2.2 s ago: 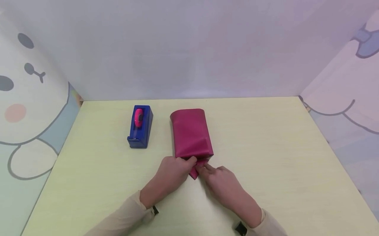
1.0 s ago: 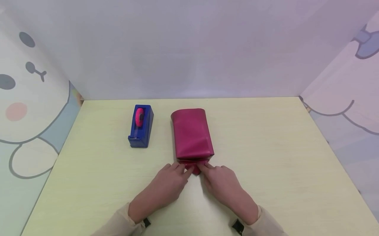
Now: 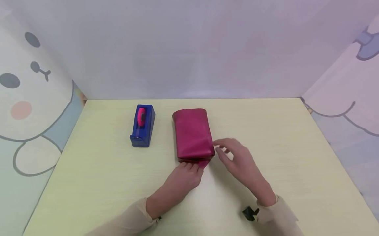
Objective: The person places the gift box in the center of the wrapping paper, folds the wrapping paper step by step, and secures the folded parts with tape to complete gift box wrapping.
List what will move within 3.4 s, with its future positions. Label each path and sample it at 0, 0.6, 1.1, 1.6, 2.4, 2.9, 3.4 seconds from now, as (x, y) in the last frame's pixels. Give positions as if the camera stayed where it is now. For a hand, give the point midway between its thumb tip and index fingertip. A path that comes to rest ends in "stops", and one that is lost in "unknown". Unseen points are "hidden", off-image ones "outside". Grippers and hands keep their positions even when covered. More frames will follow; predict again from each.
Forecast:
left hand: (197, 174) (199, 175) (199, 170) (197, 161) (200, 157) (200, 157) unknown
right hand: (213, 151) (205, 152) (206, 152) (209, 152) (201, 155) (200, 153) unknown

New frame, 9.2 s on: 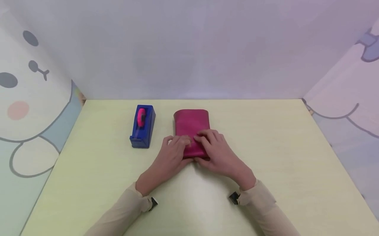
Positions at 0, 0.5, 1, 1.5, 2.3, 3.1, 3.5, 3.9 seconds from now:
piece of clear tape: (189, 142) (192, 143) (202, 139) (198, 167) (196, 162) (195, 162) hidden hidden
left hand: (191, 154) (192, 153) (197, 150) (197, 152) (192, 161) (189, 157) (177, 136) (178, 137)
right hand: (194, 150) (194, 146) (204, 145) (201, 175) (201, 167) (208, 163) (220, 140) (213, 139)

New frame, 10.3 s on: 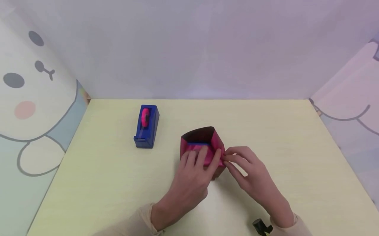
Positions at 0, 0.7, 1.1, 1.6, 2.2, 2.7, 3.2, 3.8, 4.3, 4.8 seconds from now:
left hand: (215, 164) (210, 163) (212, 168) (213, 166) (212, 170) (197, 160) (179, 152) (187, 158) (191, 161) (181, 149)
right hand: (224, 165) (224, 167) (224, 164) (213, 146) (214, 151) (214, 142) (211, 144) stops

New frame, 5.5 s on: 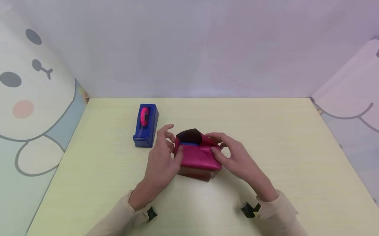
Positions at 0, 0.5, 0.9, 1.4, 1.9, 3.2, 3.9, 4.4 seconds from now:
left hand: (178, 138) (177, 140) (176, 139) (176, 143) (175, 158) (176, 140) (176, 144) (176, 155)
right hand: (209, 145) (208, 144) (211, 143) (202, 160) (184, 159) stops

